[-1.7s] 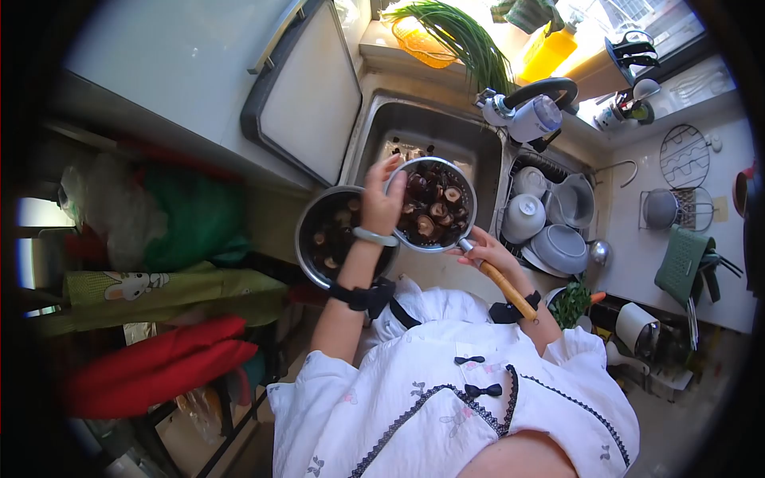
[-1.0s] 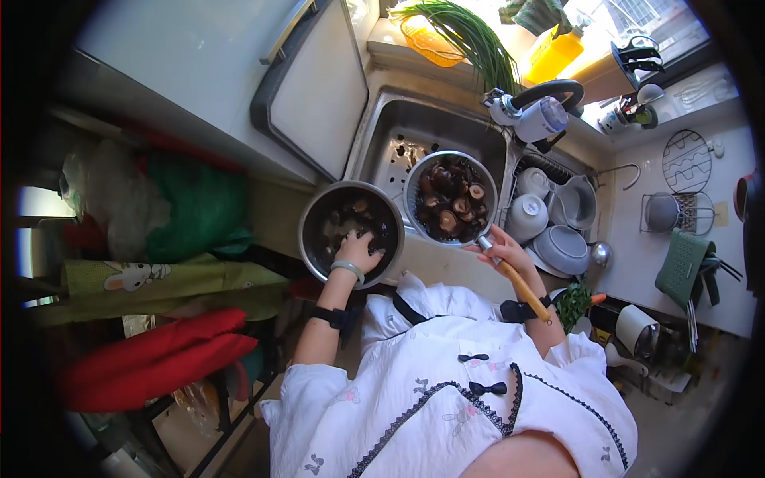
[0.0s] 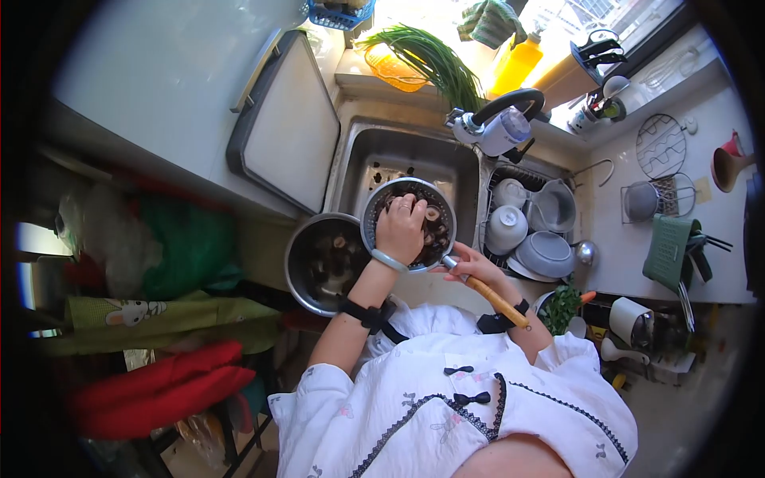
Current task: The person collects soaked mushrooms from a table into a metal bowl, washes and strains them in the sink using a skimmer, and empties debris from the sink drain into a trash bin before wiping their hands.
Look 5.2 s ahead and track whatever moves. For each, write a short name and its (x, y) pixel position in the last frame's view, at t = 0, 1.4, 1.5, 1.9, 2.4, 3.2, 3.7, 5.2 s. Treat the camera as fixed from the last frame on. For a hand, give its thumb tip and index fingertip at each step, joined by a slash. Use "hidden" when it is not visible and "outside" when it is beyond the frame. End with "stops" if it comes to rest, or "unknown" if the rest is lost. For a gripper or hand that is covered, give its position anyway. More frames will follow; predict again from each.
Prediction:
metal skimmer with wooden handle: (410, 227) (415, 223) (415, 224) (419, 226) (420, 226) (411, 229) (416, 225) (426, 220)
soaked dark mushrooms: (408, 213) (420, 223) (413, 222) (418, 224) (419, 223) (412, 225) (428, 222) (438, 216)
left hand: (418, 224)/(424, 201) (425, 212)/(424, 187) (377, 208)/(376, 189) (350, 253)/(333, 238) (366, 286)/(358, 273) (376, 213)/(371, 204) (429, 213)/(424, 197) (429, 206)/(422, 177)

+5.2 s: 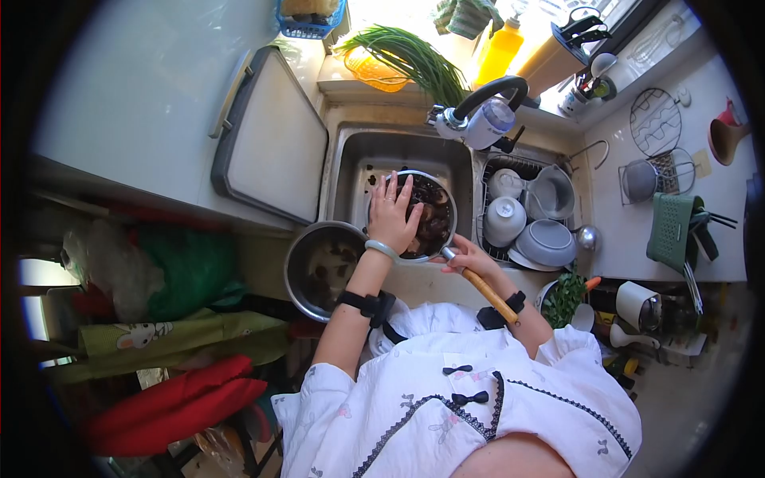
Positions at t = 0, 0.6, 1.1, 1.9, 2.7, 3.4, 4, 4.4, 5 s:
left hand: (419, 206)/(409, 178) (401, 205)/(397, 180) (347, 247)/(329, 238) (336, 298)/(333, 281) (413, 206)/(413, 199) (436, 219)/(428, 199) (333, 232)/(334, 224) (336, 267)/(326, 252) (358, 295)/(355, 290)

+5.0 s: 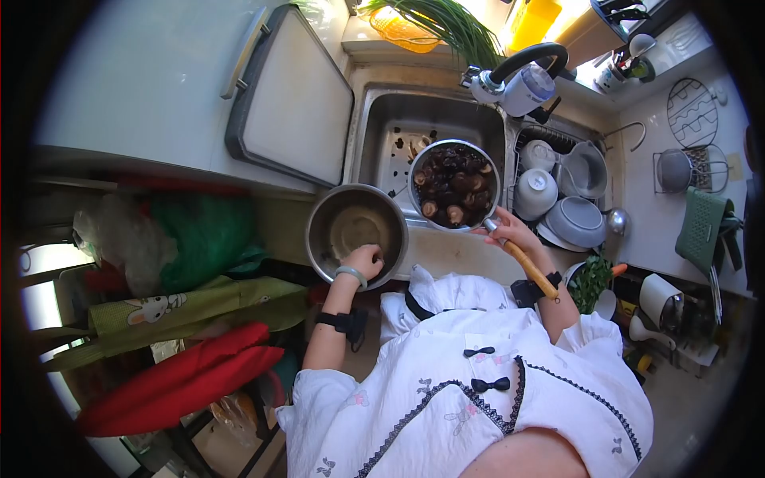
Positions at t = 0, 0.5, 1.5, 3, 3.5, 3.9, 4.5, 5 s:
metal skimmer with wooden handle: (454, 189) (449, 190) (447, 191) (454, 189) (465, 182) (470, 183) (461, 186) (458, 189)
soaked dark mushrooms: (454, 185) (449, 187) (457, 188) (454, 186) (465, 178) (470, 180) (462, 183) (459, 185)
left hand: (381, 263)/(379, 257) (374, 250)/(371, 246) (469, 185)/(463, 151) (381, 172)/(380, 160) (351, 258)/(352, 249) (375, 252)/(382, 240) (395, 209)/(393, 204) (412, 167)/(409, 157)

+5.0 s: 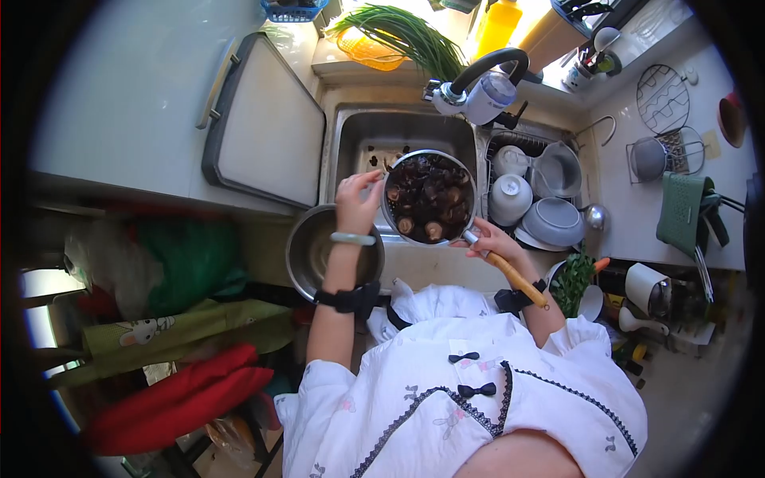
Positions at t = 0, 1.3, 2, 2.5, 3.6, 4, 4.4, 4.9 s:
metal skimmer with wooden handle: (429, 201) (487, 182) (488, 182) (479, 183) (487, 252) (515, 256) (517, 262) (517, 262)
stainless steel bowl: (335, 256) (398, 187) (365, 99) (351, 129) (484, 263) (507, 264) stops
soaked dark mushrooms: (429, 197) (487, 178) (489, 179) (480, 180) (488, 250) (516, 254) stops
left hand: (381, 184)/(377, 174) (366, 198)/(359, 204) (341, 134)/(336, 147) (326, 174)/(322, 188) (448, 263)/(454, 251) (475, 260)/(482, 247) (475, 271)/(483, 262) (380, 188)/(376, 173)
right hand: (475, 249)/(460, 219) (517, 235)/(507, 207) (518, 235)/(509, 207) (512, 240)/(502, 209) (501, 300)/(501, 290) (517, 306)/(530, 303) (532, 339)/(532, 329) (553, 374)/(541, 374)

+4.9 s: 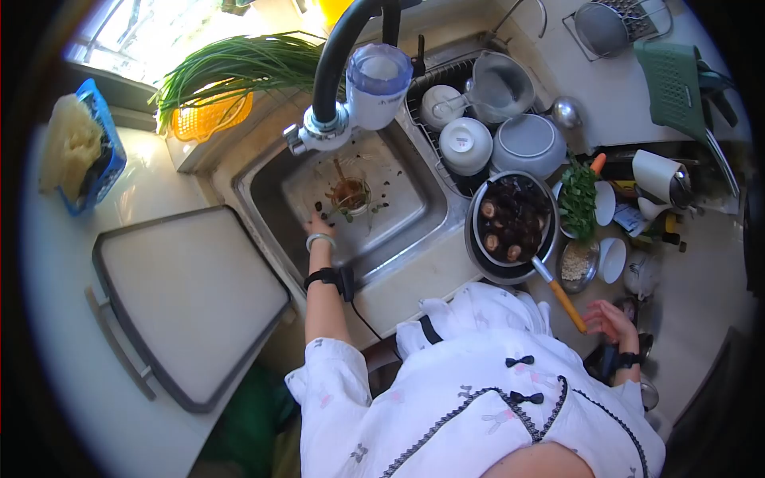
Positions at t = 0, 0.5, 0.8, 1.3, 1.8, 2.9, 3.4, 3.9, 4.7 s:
clump of carrot peels and vegetable scraps: (349, 195) (355, 196) (357, 196) (358, 197) (360, 198) (339, 363) (349, 371) hidden hidden
left hand: (331, 222)/(318, 208) (345, 200)/(340, 189) (377, 195)/(354, 181) (373, 218)/(361, 188) (362, 206)/(358, 188) (349, 361)/(332, 350) (348, 362)/(343, 357) (363, 333)/(368, 329) (375, 357)/(362, 349)
right hand: (602, 304)/(591, 306) (608, 335)/(601, 334) (607, 337)/(600, 334) (603, 338)/(598, 335) (601, 342)/(596, 337) (644, 368)/(637, 345) (622, 380)/(617, 355) (616, 378)/(612, 350) (611, 361)/(604, 337)

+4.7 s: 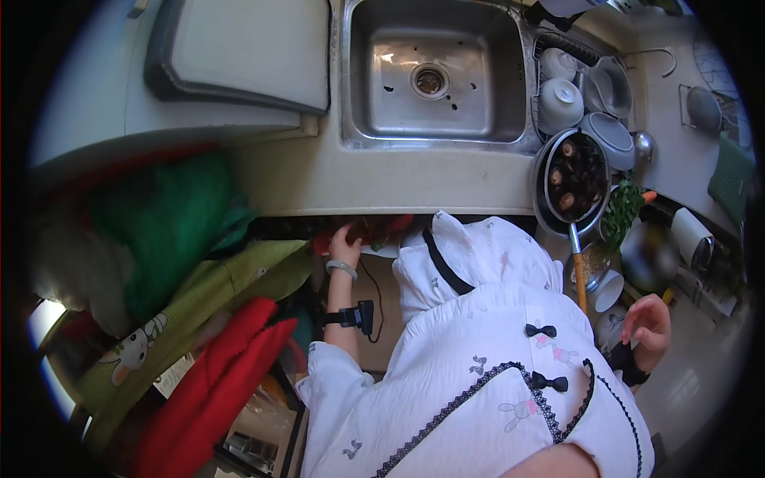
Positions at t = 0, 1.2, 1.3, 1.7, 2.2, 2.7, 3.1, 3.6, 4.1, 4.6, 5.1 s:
left hand: (358, 239)/(350, 223) (371, 242)/(367, 235) (396, 198)/(399, 201) (389, 94)/(387, 89) (427, 97)/(434, 87) (428, 99)/(432, 80) (470, 106)/(477, 89) (453, 75)/(448, 59) (459, 53)/(465, 39) (431, 102)/(430, 91) (422, 86)/(424, 85)
right hand: (638, 334)/(635, 309) (644, 327)/(640, 306) (642, 327)/(638, 307) (647, 323)/(643, 308) (653, 295)/(643, 287) (652, 287)/(642, 280) (654, 280)/(643, 274) (655, 270)/(645, 265) (657, 258)/(647, 256) (652, 253)/(644, 248) (654, 270)/(647, 259)

